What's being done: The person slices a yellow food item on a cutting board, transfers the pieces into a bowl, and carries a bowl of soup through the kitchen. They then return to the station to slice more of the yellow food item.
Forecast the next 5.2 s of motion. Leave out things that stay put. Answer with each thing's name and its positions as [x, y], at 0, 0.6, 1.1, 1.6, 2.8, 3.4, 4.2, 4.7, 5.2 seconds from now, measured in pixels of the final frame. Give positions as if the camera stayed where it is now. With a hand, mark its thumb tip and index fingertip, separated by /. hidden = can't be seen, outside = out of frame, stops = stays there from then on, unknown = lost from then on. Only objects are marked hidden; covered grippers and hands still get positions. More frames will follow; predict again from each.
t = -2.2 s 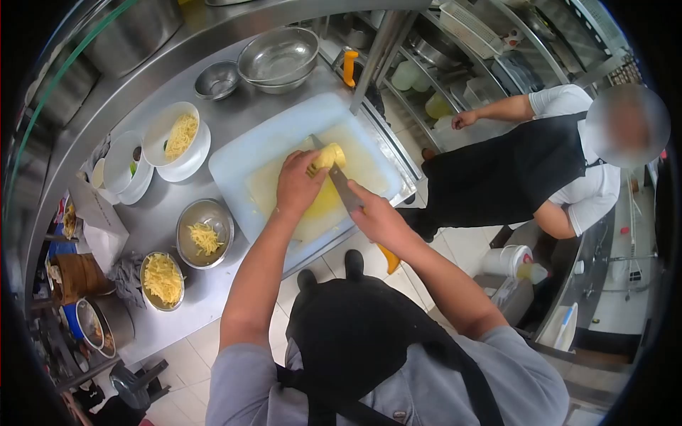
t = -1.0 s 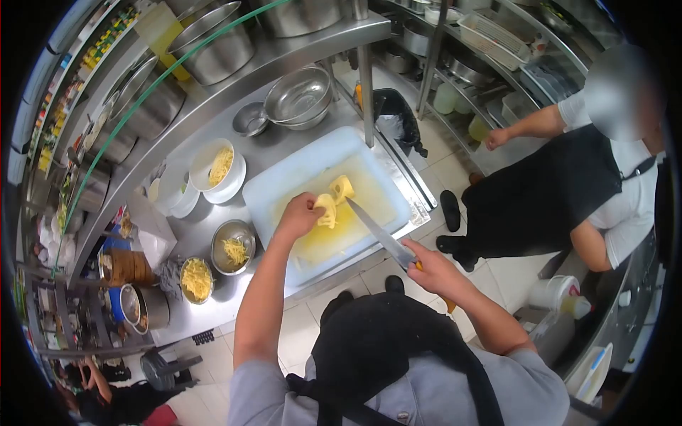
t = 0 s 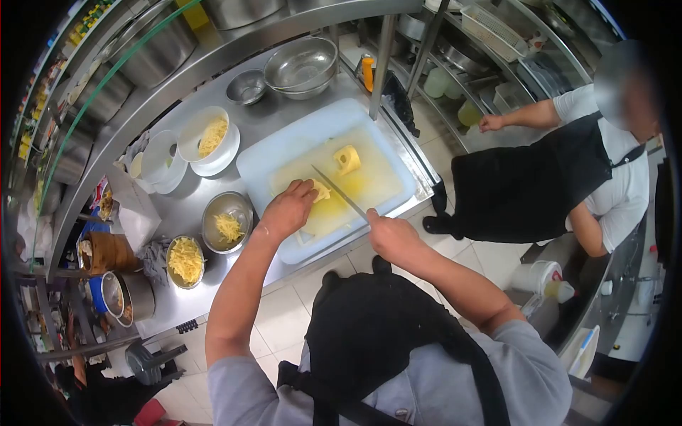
large knife with orange handle: [364, 216] [364, 215] [359, 214] [358, 215] [350, 212] [352, 212] [351, 216] [348, 218] [345, 219]
right hand: [379, 231]/[376, 218] [377, 228]/[376, 217] [376, 238]/[373, 223] [374, 233]/[371, 224] [366, 228]/[365, 220] [365, 226]/[364, 215] [364, 233]/[365, 223] [361, 233]/[361, 224] [358, 232]/[359, 223]

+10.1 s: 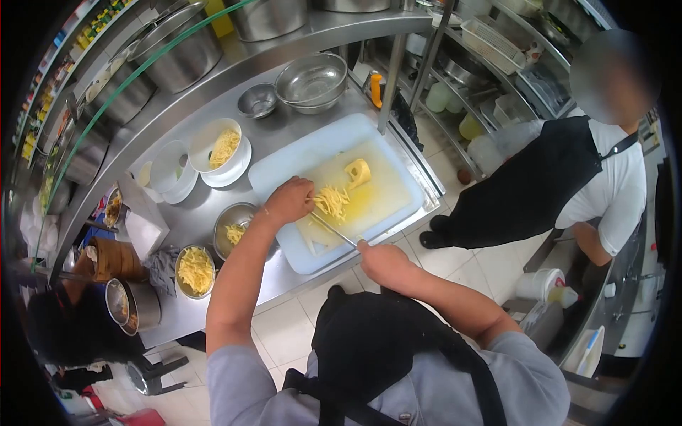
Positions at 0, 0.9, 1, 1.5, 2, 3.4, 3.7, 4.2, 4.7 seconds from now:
large knife with orange handle: [355, 245] [368, 241] [368, 240] [371, 233] [369, 231] [358, 238] [358, 241] [359, 245] [373, 223]
bunch of thinly cut yellow food: [330, 201] [330, 201] [330, 201] [330, 201] [330, 201] [343, 190] [342, 193] [337, 200] [337, 201]
left hand: [308, 201]/[308, 200] [317, 223]/[318, 218] [316, 220]/[317, 216] [323, 218]/[326, 212] [322, 220]/[323, 213] [330, 182]/[331, 182] [326, 181]/[331, 179] [315, 195]/[329, 182] [322, 222]/[327, 204]
right hand: [369, 257]/[368, 250] [382, 256]/[381, 244] [382, 255]/[381, 243] [388, 248]/[385, 238] [389, 246]/[385, 238] [371, 253]/[370, 243] [370, 255]/[370, 246] [369, 257]/[368, 247] [380, 240]/[378, 233]

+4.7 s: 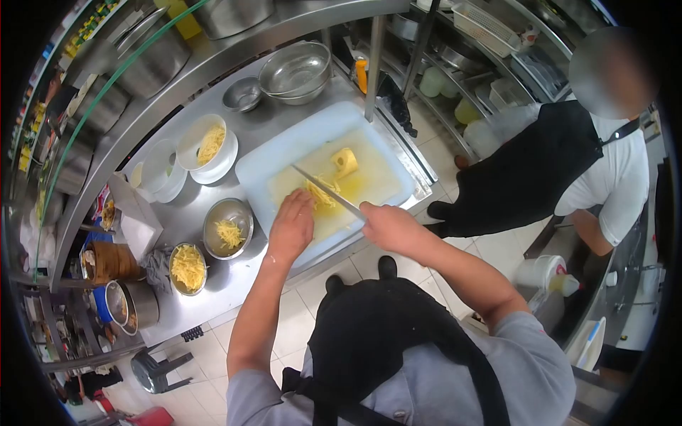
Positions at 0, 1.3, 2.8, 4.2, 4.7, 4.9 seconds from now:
large knife with orange handle: [359, 214] [392, 215] [282, 244] [357, 230] [352, 231] [335, 230]
bunch of thinly cut yellow food: [322, 193] [319, 191] [227, 223] [229, 229] stops
left hand: [307, 215]/[311, 196] [325, 199]/[300, 188] [222, 217]/[210, 210] [285, 190]/[289, 174] [295, 206]/[297, 200] [278, 209]/[277, 203]
right hand: [366, 231]/[364, 224] [402, 224]/[403, 227] [276, 248]/[282, 244] [364, 236]/[361, 237] [356, 236]/[353, 237] [339, 236]/[337, 236]

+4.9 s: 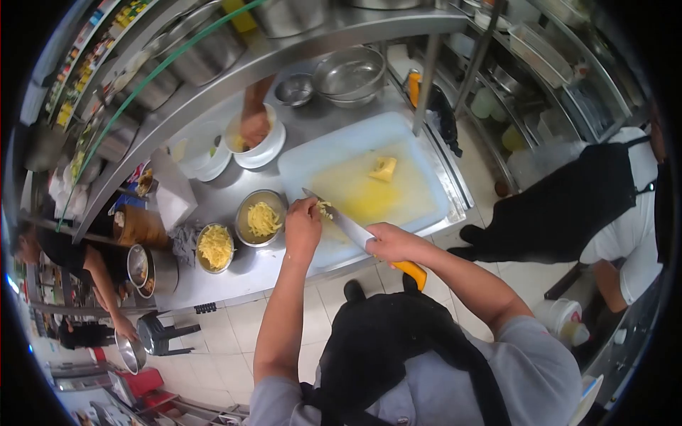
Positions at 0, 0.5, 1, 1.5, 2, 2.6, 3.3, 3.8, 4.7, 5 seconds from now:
large knife with orange handle: [364, 239] [307, 238] [448, 249] [448, 233] [424, 230] stops
yellow food chunk: [384, 168] [384, 168] [385, 169] [361, 198] [379, 201] [373, 202] stops
left hand: [314, 208]/[314, 202] [261, 225]/[259, 220] [376, 180]/[376, 165] [366, 198]/[353, 190] [379, 200]/[377, 188] stops
right hand: [368, 245]/[366, 244] [304, 242]/[306, 240] [451, 261]/[445, 260] [464, 255]/[454, 235] [440, 256]/[432, 233] [439, 264]/[435, 243] [439, 255]/[435, 240] stops

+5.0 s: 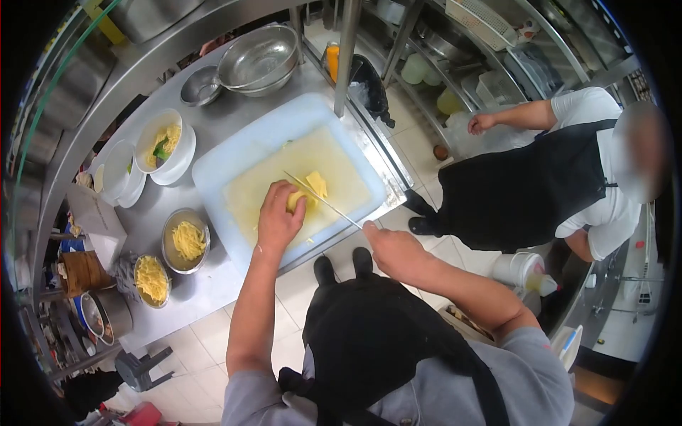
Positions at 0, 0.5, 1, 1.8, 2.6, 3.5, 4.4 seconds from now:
large knife with orange handle: [358, 226] [355, 225] [354, 228] [365, 228] [382, 224] [376, 225] [375, 230]
yellow food chunk: [296, 198] [295, 199] [276, 204] hidden hidden hidden hidden
left hand: [302, 199]/[294, 187] [301, 199]/[294, 189] [279, 205]/[274, 191] [298, 199]/[302, 189] [295, 198]/[297, 183] [309, 193]/[322, 172] [312, 193]/[314, 177]
right hand: [380, 250]/[373, 232] [385, 252]/[372, 231] [375, 252]/[369, 232] [388, 247]/[380, 233] [399, 247]/[393, 227] [395, 248]/[388, 231] [393, 256]/[384, 233]

